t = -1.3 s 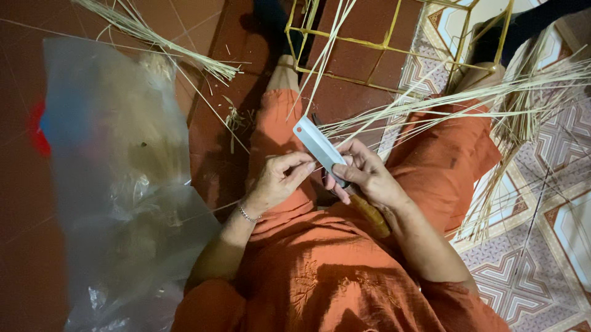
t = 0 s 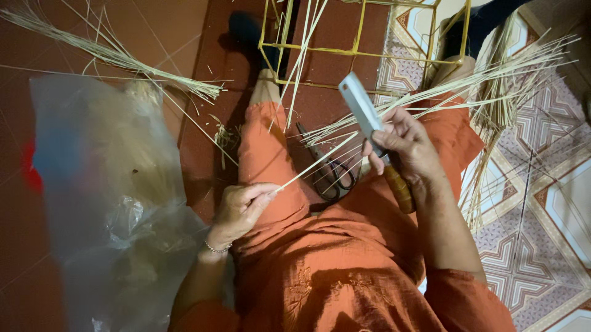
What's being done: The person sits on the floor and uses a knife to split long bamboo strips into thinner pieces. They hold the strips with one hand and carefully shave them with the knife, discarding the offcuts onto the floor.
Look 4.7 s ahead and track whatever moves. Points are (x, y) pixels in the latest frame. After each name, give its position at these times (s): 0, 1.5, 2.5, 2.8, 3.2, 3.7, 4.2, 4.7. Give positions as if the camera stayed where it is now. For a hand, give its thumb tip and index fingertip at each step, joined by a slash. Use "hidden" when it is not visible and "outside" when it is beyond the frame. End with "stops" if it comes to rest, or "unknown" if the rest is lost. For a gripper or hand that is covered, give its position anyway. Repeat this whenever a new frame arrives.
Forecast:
cleaver knife with wooden handle: (379, 143) (368, 151) (348, 172) (329, 184) (352, 164) (381, 144) (399, 139) (375, 150)
thin bamboo strip: (340, 147) (293, 177) (271, 188) (269, 192) (278, 189) (275, 191) (264, 179) (274, 148)
left hand: (269, 194)/(275, 188) (300, 173)/(308, 176) (290, 177)/(293, 171) (293, 180)/(300, 168) (283, 188)/(290, 174) (264, 199)/(268, 189) (251, 192)/(253, 183) (300, 182)/(300, 165)
right hand: (378, 133)/(380, 123) (368, 146)/(368, 134) (348, 163)/(339, 143) (326, 177)/(320, 167) (350, 157)/(348, 145) (379, 136)/(381, 126) (397, 127)/(393, 101) (375, 142)/(370, 113)

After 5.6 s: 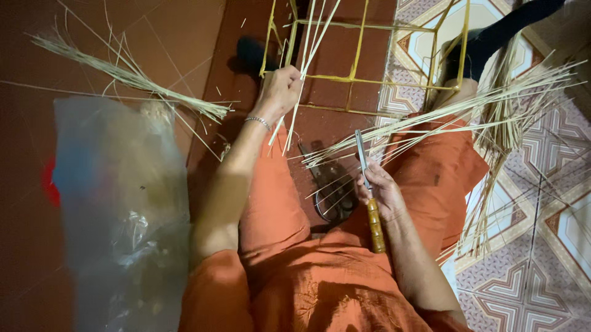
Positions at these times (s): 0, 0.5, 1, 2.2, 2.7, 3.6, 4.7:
cleaver knife with wooden handle: (368, 189) (385, 183) (409, 183) (414, 191) (410, 189) (370, 210) (329, 236)
thin bamboo strip: hidden hidden hidden (434, 141) (433, 139) (410, 163) (382, 178)
left hand: (300, 76)/(301, 76) (309, 78)/(307, 74) (344, 151)/(344, 154) (351, 166)/(351, 164) (354, 179)/(355, 172) (303, 210)/(309, 206) (308, 222)/(310, 216)
right hand: (369, 170)/(360, 156) (389, 163)/(378, 149) (418, 167)/(409, 153) (424, 174)/(414, 158) (420, 172)/(410, 158) (369, 193)/(362, 187) (325, 225)/(321, 214)

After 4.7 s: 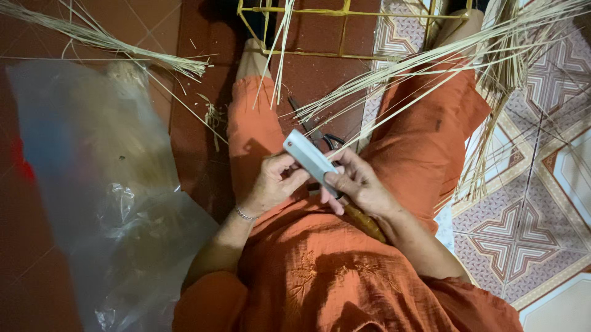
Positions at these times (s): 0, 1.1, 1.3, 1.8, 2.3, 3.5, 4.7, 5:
cleaver knife with wooden handle: (333, 185) (366, 169) (371, 167) (376, 158) (388, 146) (365, 154) (412, 130) (429, 122)
thin bamboo strip: (392, 115) (381, 134) (368, 141) (352, 143) (336, 145) (364, 133) (344, 139) (333, 144)
left hand: (309, 173)/(312, 166) (255, 196)/(259, 196) (243, 198)/(246, 195) (221, 202)/(224, 201) (200, 207)/(204, 204) (284, 184)/(290, 185) (227, 201)/(235, 202) (220, 203)/(229, 204)
right hand: (329, 174)/(323, 163) (367, 154)/(365, 147) (372, 150)/(369, 143) (376, 142)/(375, 136) (391, 129)/(389, 123) (366, 143)/(365, 137) (414, 116)/(415, 106) (432, 104)/(436, 95)

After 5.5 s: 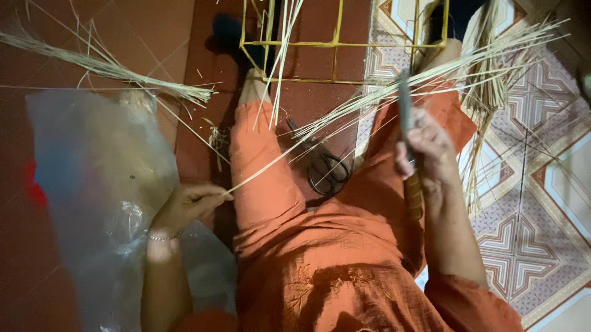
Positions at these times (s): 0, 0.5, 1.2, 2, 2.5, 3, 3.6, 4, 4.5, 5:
cleaver knife with wooden handle: (409, 148) (379, 152) (358, 175) (342, 168) (334, 179) (351, 163) (372, 148) (350, 160) (362, 153) (396, 141)
thin bamboo strip: (272, 163) (247, 156) (124, 143) (260, 185) (345, 139) (337, 146) (298, 164) (273, 190) (323, 156) (318, 155)
left hand: (221, 200)/(227, 198) (234, 172)/(226, 159) (256, 124)/(271, 120) (305, 162)/(308, 160) (299, 173)/(300, 170) (269, 186)/(273, 185) (224, 203)/(231, 204) (264, 198)/(271, 189) (273, 192)/(273, 193) (233, 202)/(233, 206)
right hand: (413, 135)/(405, 117) (378, 137)/(371, 116) (360, 163)/(343, 145) (341, 156)/(336, 140) (331, 165)/(326, 157) (351, 152)/(347, 144) (374, 137)/(374, 130) (350, 151)/(349, 145) (360, 143)/(361, 136) (398, 128)/(401, 116)

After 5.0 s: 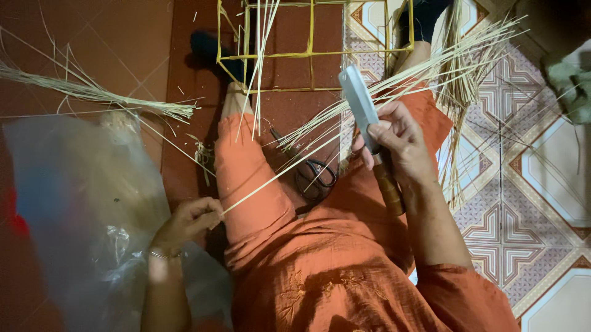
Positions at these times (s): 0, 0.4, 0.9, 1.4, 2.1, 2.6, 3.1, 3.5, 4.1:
cleaver knife with wooden handle: (373, 140) (391, 128) (365, 148) (306, 177) (319, 167) (348, 144) (361, 138) (402, 116) (339, 171)
thin bamboo strip: (300, 160) (297, 158) (287, 94) (354, 79) (344, 117) (324, 144) (314, 152) (303, 158) (209, 183)
left hand: (220, 215)/(220, 220) (206, 216)/(207, 220) (232, 173)/(236, 174) (279, 173)/(282, 178) (266, 194)/(272, 196) (233, 213)/(240, 214) (222, 217)/(228, 219) (209, 219)/(215, 221) (220, 179)/(224, 177)
right hand: (373, 127)/(375, 116) (392, 111)/(395, 102) (364, 137)/(356, 122) (299, 166)/(292, 155) (318, 154)/(314, 151) (348, 135)/(344, 128) (362, 127)/(362, 125) (406, 102)/(405, 97) (336, 167)/(320, 135)

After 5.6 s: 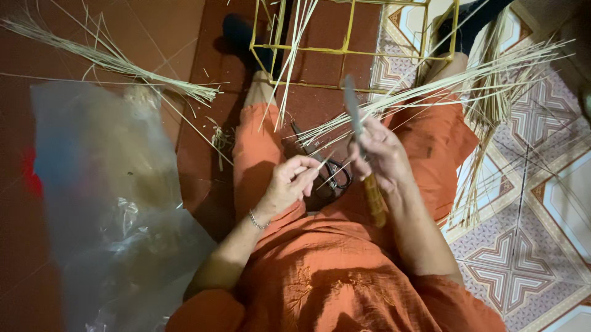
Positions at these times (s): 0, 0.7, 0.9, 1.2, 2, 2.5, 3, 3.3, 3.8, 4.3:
cleaver knife with wooden handle: (364, 152) (336, 183) (350, 169) (359, 164) (379, 149) (337, 178) (349, 168) (360, 162) (379, 151) (402, 140)
thin bamboo strip: (406, 94) (394, 109) (385, 119) (372, 131) (321, 167) (392, 115) (378, 125) (365, 134) (343, 148) (331, 151)
left hand: (315, 173)/(318, 167) (303, 185)/(308, 184) (293, 195)/(298, 192) (282, 203)/(285, 202) (259, 213)/(264, 208) (306, 178)/(311, 173) (285, 196)/(294, 197) (274, 204)/(282, 205) (250, 209)/(259, 209) (231, 208)/(240, 208)
right hand: (362, 135)/(348, 112) (332, 168)/(329, 165) (346, 155)/(345, 153) (356, 150)/(358, 147) (379, 134)/(381, 134) (334, 161)/(335, 157) (346, 155)/(348, 152) (357, 148)/(359, 145) (378, 135)/(380, 132) (404, 122)/(404, 119)

